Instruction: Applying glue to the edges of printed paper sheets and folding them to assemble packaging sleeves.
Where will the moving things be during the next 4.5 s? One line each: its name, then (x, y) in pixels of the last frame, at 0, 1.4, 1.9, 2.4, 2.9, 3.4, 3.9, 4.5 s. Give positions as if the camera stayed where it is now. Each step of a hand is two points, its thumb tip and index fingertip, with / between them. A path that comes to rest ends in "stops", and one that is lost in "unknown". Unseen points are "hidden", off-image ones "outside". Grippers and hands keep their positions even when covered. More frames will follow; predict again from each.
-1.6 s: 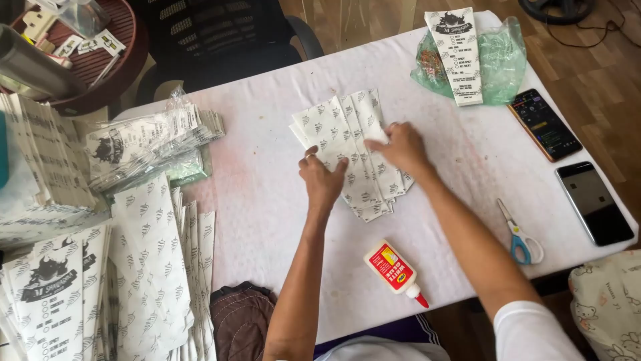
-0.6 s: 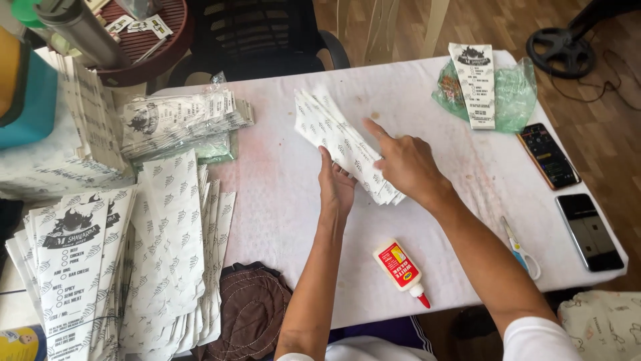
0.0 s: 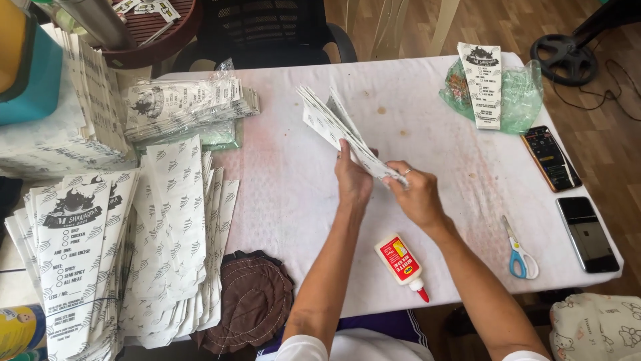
stack of printed paper sleeves: (346, 135) (376, 173) (376, 171) (378, 168) (377, 171) (377, 168) (379, 164) (375, 176)
left hand: (343, 138)/(350, 139) (345, 173)/(342, 149) (344, 172)/(340, 147) (346, 173)/(343, 150) (345, 174)/(341, 150) (342, 172)/(338, 151) (345, 172)/(338, 151) (343, 178)/(340, 155)
right hand: (386, 179)/(385, 166) (439, 179)/(437, 170) (444, 182)/(448, 179) (427, 191)/(441, 160) (442, 176)/(439, 167) (434, 175)/(439, 164) (436, 196)/(436, 160) (427, 186)/(431, 174)

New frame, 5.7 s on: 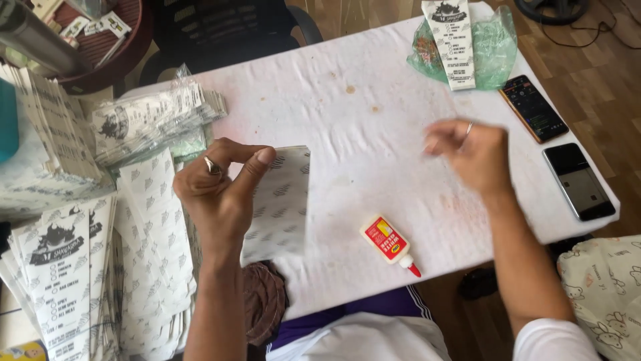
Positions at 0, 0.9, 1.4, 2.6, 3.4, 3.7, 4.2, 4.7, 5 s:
stack of printed paper sleeves: (275, 201) (303, 151) (311, 148) (275, 153) (304, 179) (318, 177) (299, 156) (265, 170) (261, 168)
small stack of printed paper sleeves: (453, 42) (421, 51) (294, 163) (269, 159) (301, 182) (316, 180) (297, 159) (263, 173) (259, 171)
left hand: (271, 152)/(268, 156) (330, 208)/(329, 195) (294, 186)/(294, 177) (297, 165)/(282, 152) (262, 188)/(246, 166) (288, 191)/(272, 165) (302, 186)/(261, 160) (281, 167)/(275, 149) (275, 170)/(271, 148)
right hand: (428, 136)/(427, 134) (428, 65)/(442, 49) (341, 188)/(347, 176) (311, 175)/(322, 165) (355, 174)/(355, 168) (360, 180)/(370, 152) (366, 169)/(376, 155) (347, 177)/(354, 171) (348, 179)/(354, 177)

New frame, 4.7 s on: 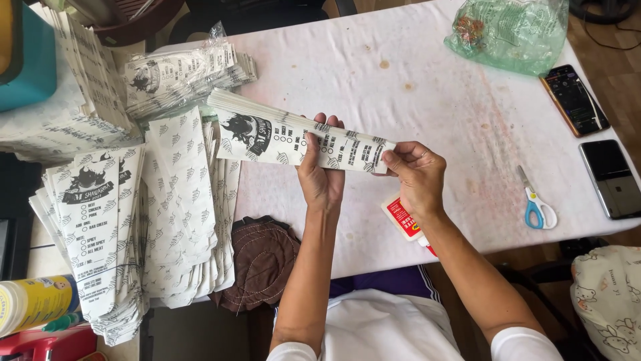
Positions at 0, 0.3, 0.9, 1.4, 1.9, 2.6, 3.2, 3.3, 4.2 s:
stack of printed paper sleeves: (298, 137) (296, 134) (321, 150) (301, 140) (302, 141) (305, 147) (306, 148) (300, 153) (305, 159)
small stack of printed paper sleeves: (298, 139) (296, 136) (338, 145) (414, 120) (365, 169) (360, 155) (364, 146) (402, 119) (393, 124)
left hand: (316, 135)/(311, 117) (313, 136)/(310, 113) (362, 165)/(340, 149) (336, 160)/(319, 153) (348, 163)/(331, 152) (352, 162)/(329, 150) (346, 165)/(330, 159) (327, 161)/(317, 157) (328, 163)/(318, 159)
right hand: (380, 152)/(388, 147) (380, 156)/(386, 154) (347, 169)/(363, 157) (408, 120)/(417, 134) (360, 151)/(355, 160) (346, 174)/(353, 158) (353, 160)/(360, 147) (386, 135)/(394, 121) (382, 143)/(389, 126)

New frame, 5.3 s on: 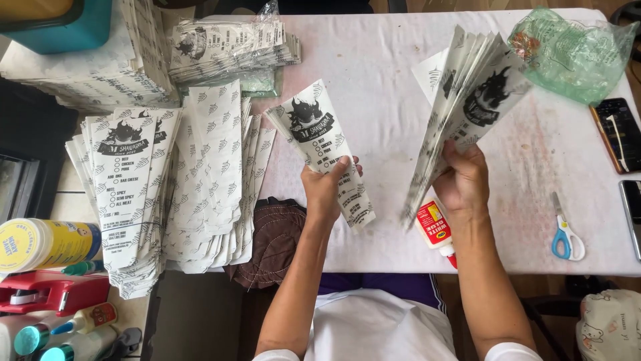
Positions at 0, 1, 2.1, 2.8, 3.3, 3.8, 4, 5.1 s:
small stack of printed paper sleeves: (463, 115) (452, 112) (448, 106) (496, 86) (598, 18) (556, 32) (544, 26) (556, 39)
left hand: (351, 158)/(341, 152) (348, 161)/(341, 153) (342, 149)/(336, 152) (327, 139)/(331, 142) (331, 138)/(331, 139) (333, 138)/(334, 140) (337, 152)/(334, 145) (356, 160)/(347, 152)
right hand: (442, 142)/(446, 125) (433, 140)/(440, 123) (439, 135)/(450, 123) (482, 106)/(507, 80) (595, 18)/outside (557, 68)/(583, 17) (547, 66)/(588, 7) (411, 147)/(423, 144)

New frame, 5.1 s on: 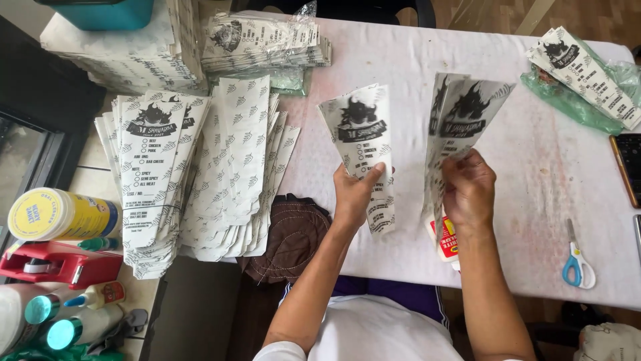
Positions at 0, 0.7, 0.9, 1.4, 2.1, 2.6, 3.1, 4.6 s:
stack of printed paper sleeves: (365, 150) (366, 155) (372, 158) (350, 150) (530, 103) (600, 81) hidden (581, 111)
tapered patterned paper sheet: (238, 150) (238, 150) (238, 150) (238, 150) (238, 150) (238, 150) (241, 145) (393, 142)
left hand: (385, 165)/(376, 156) (387, 166)/(383, 164) (355, 164)/(365, 173) (343, 146)/(350, 138) (244, 157)/(237, 149) (214, 174)/(206, 166) (244, 175)/(224, 160) (395, 209)/(396, 187)
right hand: (439, 158)/(452, 156) (438, 166)/(448, 162) (442, 165)/(447, 158) (383, 187)/(389, 182) (532, 126)/(550, 112) (577, 98)/(600, 99) (529, 141)/(534, 130) (412, 214)/(412, 198)

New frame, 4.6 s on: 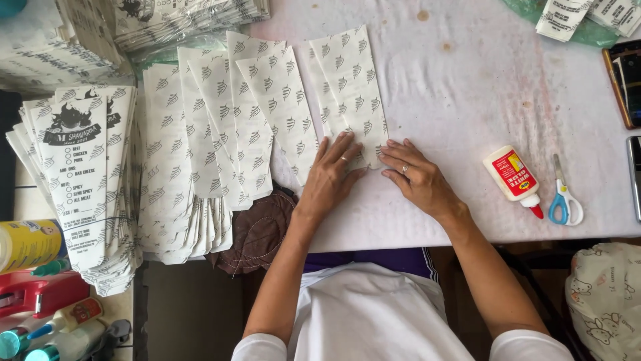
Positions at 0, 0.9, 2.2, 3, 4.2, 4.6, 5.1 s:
tapered patterned paper sheet: (353, 95) (378, 98) (427, 85) (447, 89) (447, 89) (451, 91) (453, 91)
tapered patterned paper sheet: (324, 100) (341, 107) (360, 88) (395, 89) (390, 95) (405, 93) (406, 93)
tapered patterned paper sheet: (282, 110) (282, 110) (282, 110) (282, 110) (282, 110) (282, 110) (365, 89)
left hand: (364, 171)/(361, 146) (389, 176)/(389, 170) (355, 163)/(367, 137) (391, 176)/(388, 167) (381, 168)/(387, 152) (400, 166)/(410, 145) (368, 159)/(382, 135)
right hand: (382, 173)/(379, 156) (399, 172)/(399, 170) (427, 162)/(420, 149) (402, 171)/(402, 165) (421, 163)/(409, 155) (456, 159)/(452, 142) (418, 160)/(418, 143)

